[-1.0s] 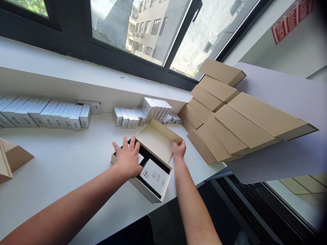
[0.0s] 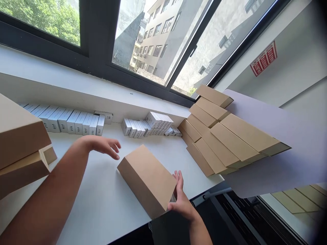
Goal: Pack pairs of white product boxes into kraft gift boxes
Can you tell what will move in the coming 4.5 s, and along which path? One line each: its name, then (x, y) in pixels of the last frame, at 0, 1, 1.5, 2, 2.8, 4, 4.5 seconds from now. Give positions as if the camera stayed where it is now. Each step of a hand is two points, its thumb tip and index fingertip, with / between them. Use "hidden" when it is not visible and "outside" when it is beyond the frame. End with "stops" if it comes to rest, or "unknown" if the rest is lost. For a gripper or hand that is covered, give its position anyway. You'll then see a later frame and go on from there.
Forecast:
kraft gift box: (147, 180) (147, 144) outside (6, 101) hidden hidden hidden
right hand: (168, 207)/(180, 171) (189, 156)/(174, 136) (30, 101)/(5, 46) (106, 145)/(116, 121) (136, 149)/(139, 139) stops

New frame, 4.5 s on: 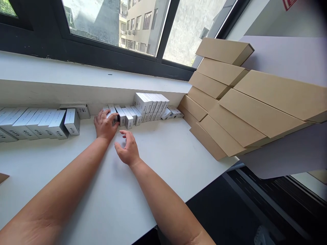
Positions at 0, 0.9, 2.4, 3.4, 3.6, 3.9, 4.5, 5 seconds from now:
white product box: hidden (125, 123) (111, 128) (125, 158) (122, 160) (119, 161) (142, 135) (140, 139)
white product box: hidden (131, 123) (119, 143) (130, 141) (124, 146) (124, 146) (124, 146) (120, 147)
white product box: (100, 117) (100, 117) (100, 117) (100, 117) (100, 117) (100, 117) (98, 114) (105, 122)
left hand: (118, 121)/(118, 116) (130, 130)/(127, 123) (103, 122)/(106, 126) (111, 129)/(104, 119) (111, 128)/(103, 117) (111, 130)/(103, 117) (112, 132)/(107, 118) (116, 134)/(116, 127)
right hand: (116, 143)/(119, 132) (126, 133)/(133, 126) (134, 127)/(132, 131) (138, 128)/(140, 126) (117, 143)/(117, 136) (110, 183)/(114, 142) (144, 145)/(135, 129) (138, 149)/(141, 130)

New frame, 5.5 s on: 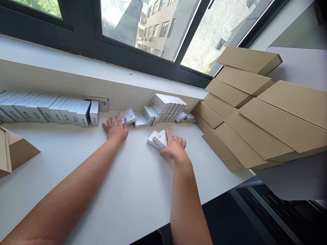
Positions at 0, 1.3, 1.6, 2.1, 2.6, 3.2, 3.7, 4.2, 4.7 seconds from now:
kraft gift box: (295, 103) (295, 103) (295, 103) (295, 103) (295, 103) (295, 103) (295, 103) outside outside
white product box: (161, 140) (170, 142) stops
white product box: (141, 120) (138, 123) (137, 124) (138, 123) (138, 124) (137, 126) (135, 124) (138, 126) (129, 119)
white product box: (128, 116) (123, 120) (127, 122) (130, 127) (134, 132) (134, 131) (134, 130) (136, 132) (127, 126)
left hand: (126, 125)/(124, 116) (130, 126)/(124, 117) (133, 132)/(121, 113) (136, 134)/(129, 114) (136, 138)/(135, 118) (138, 135)/(133, 122) (137, 135)/(132, 123) (136, 137)/(135, 125) (134, 130)/(124, 121)
right hand: (159, 151)/(165, 129) (136, 131)/(141, 124) (136, 132)/(139, 113) (134, 125)/(146, 116) (140, 124)/(140, 124) (143, 125)/(144, 118) outside outside outside

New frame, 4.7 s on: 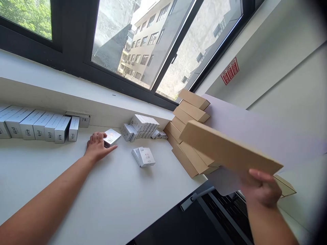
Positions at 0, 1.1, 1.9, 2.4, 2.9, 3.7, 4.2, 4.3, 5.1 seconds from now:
kraft gift box: (230, 150) (121, 196) (130, 206) (120, 209) (110, 214) (102, 224) (165, 203) (169, 203) (166, 194)
white product box: (109, 142) (103, 145) (103, 145) (103, 145) (103, 145) (103, 145) (103, 145) (103, 145) (107, 144)
left hand: (115, 146)/(106, 137) (129, 157)/(130, 150) (130, 152)/(123, 162) (134, 157)/(126, 164) (134, 157)/(130, 170) (134, 156)/(122, 166) (135, 164)/(127, 167) (134, 162)/(125, 166) (113, 145)/(108, 136)
right hand: (250, 169)/(262, 167) (145, 180)/(150, 172) unknown

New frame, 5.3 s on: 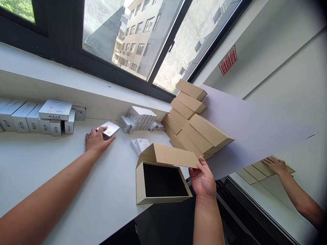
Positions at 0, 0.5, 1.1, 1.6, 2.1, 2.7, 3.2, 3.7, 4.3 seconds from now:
kraft gift box: (163, 177) (162, 176) (114, 204) (108, 201) (120, 184) stops
white product box: (109, 129) (110, 129) (102, 127) (94, 129) (96, 132) (95, 131) (109, 151) (140, 196) (135, 204)
white product box: (106, 137) (107, 136) (101, 133) hidden hidden hidden hidden (133, 219) hidden
left hand: (114, 136)/(106, 129) (112, 137)/(106, 128) (99, 137)/(96, 126) (86, 143)/(86, 134) (91, 140)/(87, 135) (87, 135)/(88, 131) unknown
right hand: (196, 161)/(200, 157) (196, 164)/(199, 153) (152, 178)/(149, 158) (143, 133)/(137, 132) (144, 143)/(147, 139) (140, 155)/(143, 142) (140, 156)/(146, 140) (139, 152)/(147, 138) (142, 155)/(148, 141)

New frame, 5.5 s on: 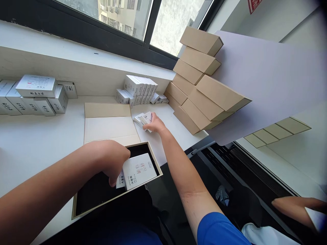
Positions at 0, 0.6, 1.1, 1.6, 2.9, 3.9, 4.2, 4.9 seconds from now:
kraft gift box: (113, 167) (113, 167) (113, 167) (113, 167) (113, 167) (122, 163) (121, 163) (120, 160)
white product box: (146, 119) (146, 119) (158, 113) (145, 120) (123, 142) (123, 173) (123, 173) (119, 182)
white product box: (138, 120) (139, 120) (145, 109) (128, 123) (113, 150) hidden hidden hidden
white product box: (139, 171) (147, 168) stops
white product box: (121, 180) (133, 174) (133, 174) (133, 174) (133, 174) hidden hidden hidden
left hand: (112, 183)/(121, 169) (118, 191)/(140, 153) (141, 135)/(136, 119) (147, 110)/(152, 125) (126, 150)/(121, 114) (130, 183)/(127, 167) (135, 172)/(127, 169) (136, 177)/(133, 178)
right hand: (144, 128)/(149, 115) (145, 128)/(149, 116) (147, 123)/(158, 104) (131, 122)/(148, 107) (137, 123)/(133, 120) (142, 146)/(141, 141) (144, 144)/(143, 144) (146, 143)/(144, 144)

